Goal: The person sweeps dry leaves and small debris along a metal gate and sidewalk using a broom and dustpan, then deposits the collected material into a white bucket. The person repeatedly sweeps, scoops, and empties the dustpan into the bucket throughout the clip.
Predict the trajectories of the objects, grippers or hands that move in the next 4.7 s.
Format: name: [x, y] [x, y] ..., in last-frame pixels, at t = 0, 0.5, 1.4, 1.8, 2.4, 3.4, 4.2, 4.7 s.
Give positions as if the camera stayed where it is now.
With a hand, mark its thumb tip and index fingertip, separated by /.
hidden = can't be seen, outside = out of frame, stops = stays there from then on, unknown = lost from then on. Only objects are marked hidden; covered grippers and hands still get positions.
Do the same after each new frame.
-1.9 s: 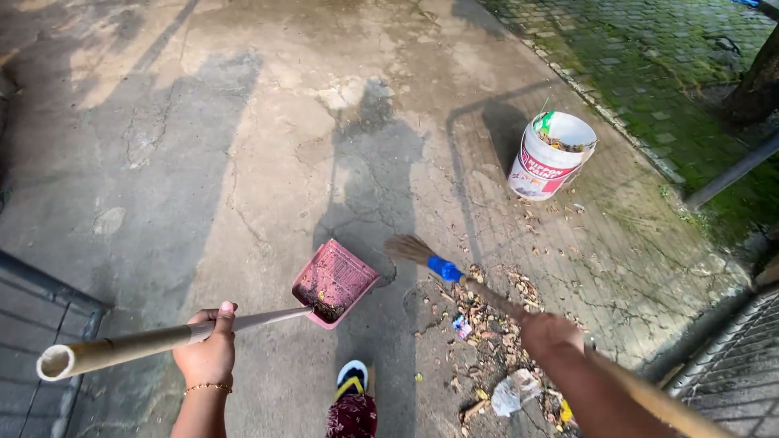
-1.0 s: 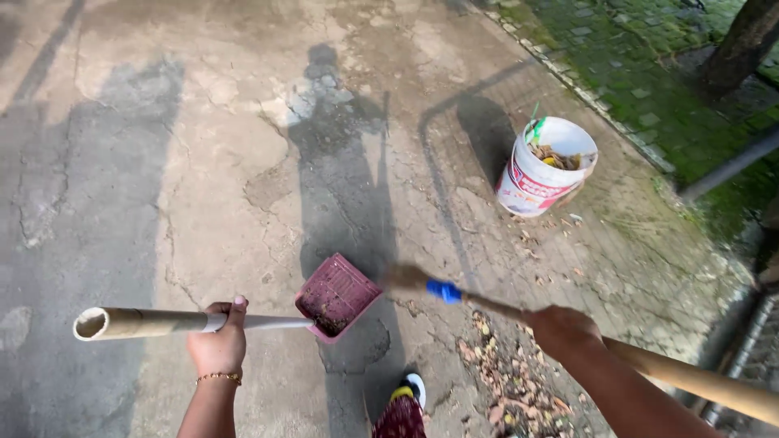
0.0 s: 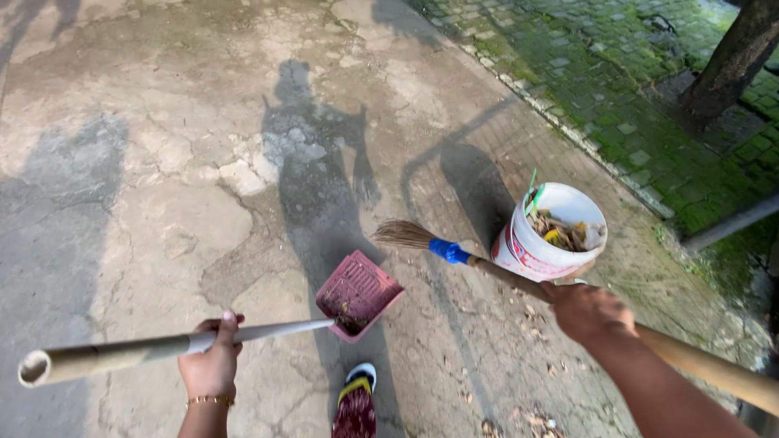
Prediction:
pink long-handled dustpan: [358, 294] [343, 232] [417, 256] [465, 266] [450, 208] [513, 217] [536, 235] [529, 232]
stick broom with blue collar: [449, 252] [380, 163] [554, 348] [629, 340] [514, 220] [598, 309] [650, 219] [645, 306]
left hand: [230, 314]/[238, 322] [244, 250]/[252, 260] [340, 219]/[338, 230] [376, 220]/[373, 230] [398, 179]/[394, 188] [491, 170]/[476, 175] [494, 198]/[483, 204] [498, 195]/[489, 200]
right hand: [543, 283]/[575, 292] [425, 186]/[428, 189] [687, 418]/[655, 405] outside/[776, 411] [586, 279]/[579, 274] [698, 401]/[672, 380] [689, 271]/[678, 280] outside/[748, 356]

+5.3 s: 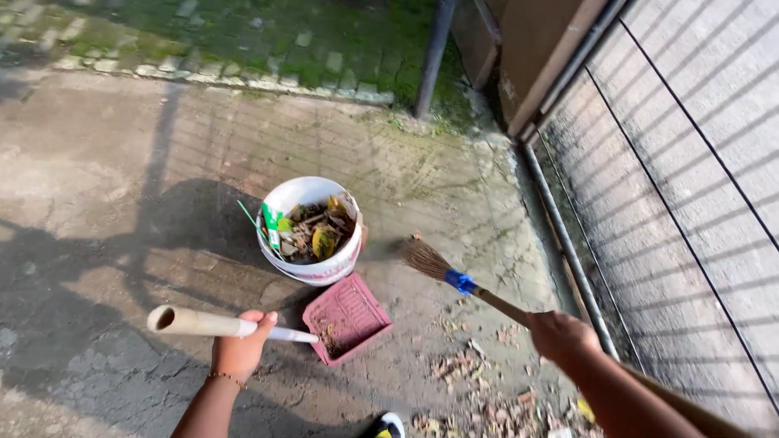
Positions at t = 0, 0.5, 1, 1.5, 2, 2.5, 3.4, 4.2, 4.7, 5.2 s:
pink long-handled dustpan: [346, 319] [359, 328] [323, 402] [310, 421] [315, 430] outside outside outside outside outside
stick broom with blue collar: [460, 281] [553, 359] [532, 432] [410, 401] outside outside outside outside outside outside
left hand: [273, 317]/[269, 333] [309, 313]/[302, 320] [232, 372]/[227, 383] [226, 394]/[222, 406] [209, 415]/[204, 423] outside [422, 425]/[406, 427] [495, 406]/[477, 397] [514, 416]/[503, 413] [538, 435]/[525, 421]
right hand: [540, 330]/[533, 324] outside/[681, 430] outside outside outside outside outside outside outside outside

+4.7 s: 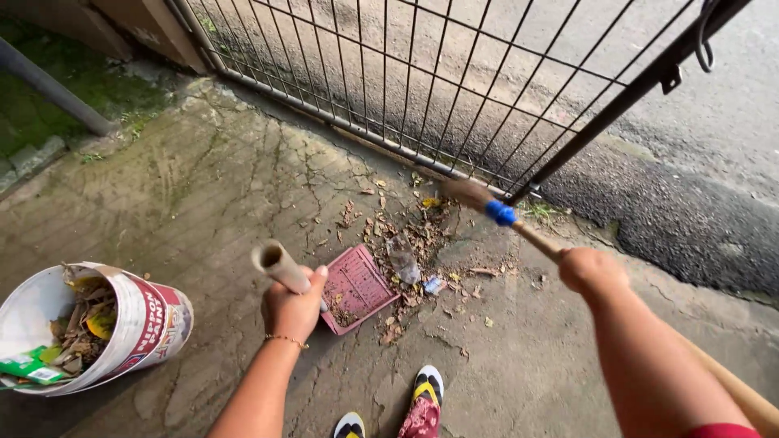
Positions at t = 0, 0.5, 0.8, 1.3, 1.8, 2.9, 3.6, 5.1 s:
pink long-handled dustpan: [355, 288] [372, 263] [378, 277] [382, 299] [356, 329] [355, 332] [350, 263] [356, 268]
stick broom with blue collar: [500, 213] [467, 215] [474, 257] [456, 296] [552, 313] [441, 367] [423, 148] [444, 245]
left hand: [320, 276]/[318, 284] [353, 265]/[343, 268] [361, 260]/[354, 269] [375, 284]/[368, 285] [333, 327]/[325, 339] [314, 317]/[314, 324] [304, 279]/[303, 296] [335, 247]/[334, 256]
right hand: [559, 254]/[569, 267] [516, 238]/[528, 270] [581, 293]/[566, 290] [530, 342]/[543, 367] [640, 386]/[636, 390] [525, 430]/[531, 425] [487, 162]/[482, 167] [538, 245]/[524, 235]

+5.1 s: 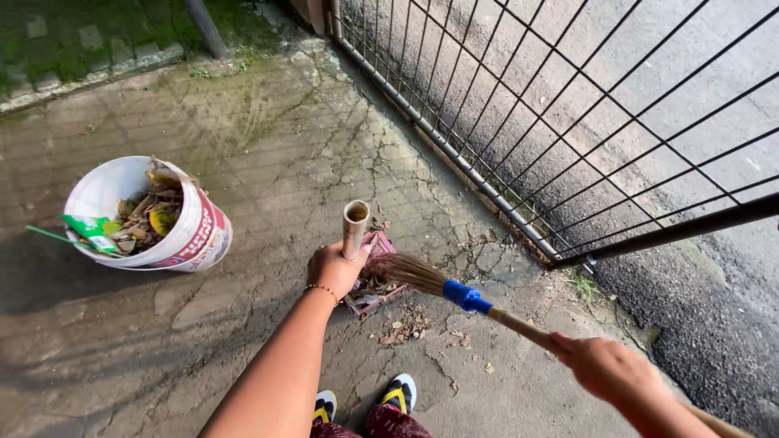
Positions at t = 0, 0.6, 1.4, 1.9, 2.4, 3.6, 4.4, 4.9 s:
pink long-handled dustpan: [375, 275] [319, 305] outside outside outside outside outside outside
stick broom with blue collar: [466, 297] [419, 254] [212, 135] [193, 231] [215, 239] [214, 240] [212, 211] [148, 149]
left hand: [366, 246]/[361, 252] [185, 274]/[206, 291] unknown
right hand: [560, 350]/[551, 331] [524, 282]/[529, 256] [423, 203]/[420, 169] [346, 278]/[344, 246] [355, 290]/[353, 258] [336, 277]/[340, 257] [342, 248]/[343, 229] [312, 197]/[330, 191]

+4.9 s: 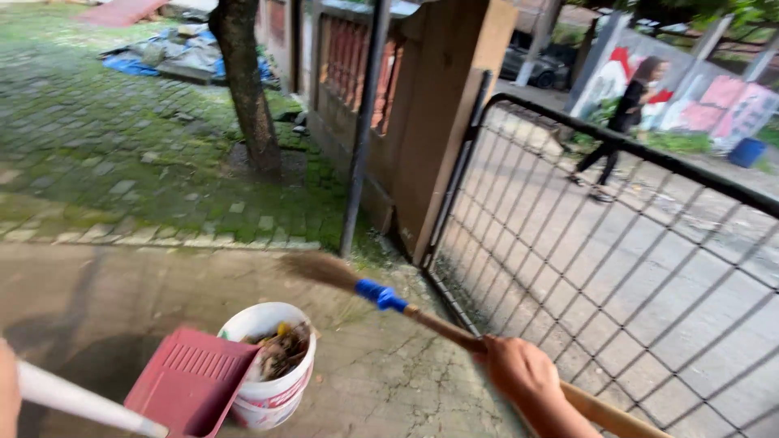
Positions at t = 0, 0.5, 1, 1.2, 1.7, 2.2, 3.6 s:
pink long-handled dustpan: [191, 383] [55, 429] [82, 385] [79, 342] [60, 286] [109, 248] [176, 189]
stick broom with blue collar: [381, 296] [360, 290] [309, 281] [274, 275] [225, 256] [241, 240] [241, 249]
left hand: outside outside [23, 330]/outside [26, 309]/[1, 345] [22, 256]/[3, 279] [108, 222]/[92, 237] [181, 194]/[180, 193]
right hand: [473, 354]/[480, 355] [446, 322]/[456, 327] [371, 290]/[381, 286] [332, 276]/[338, 272] [271, 262]/[276, 269] [269, 250]/[280, 251] [232, 265]/[228, 282]

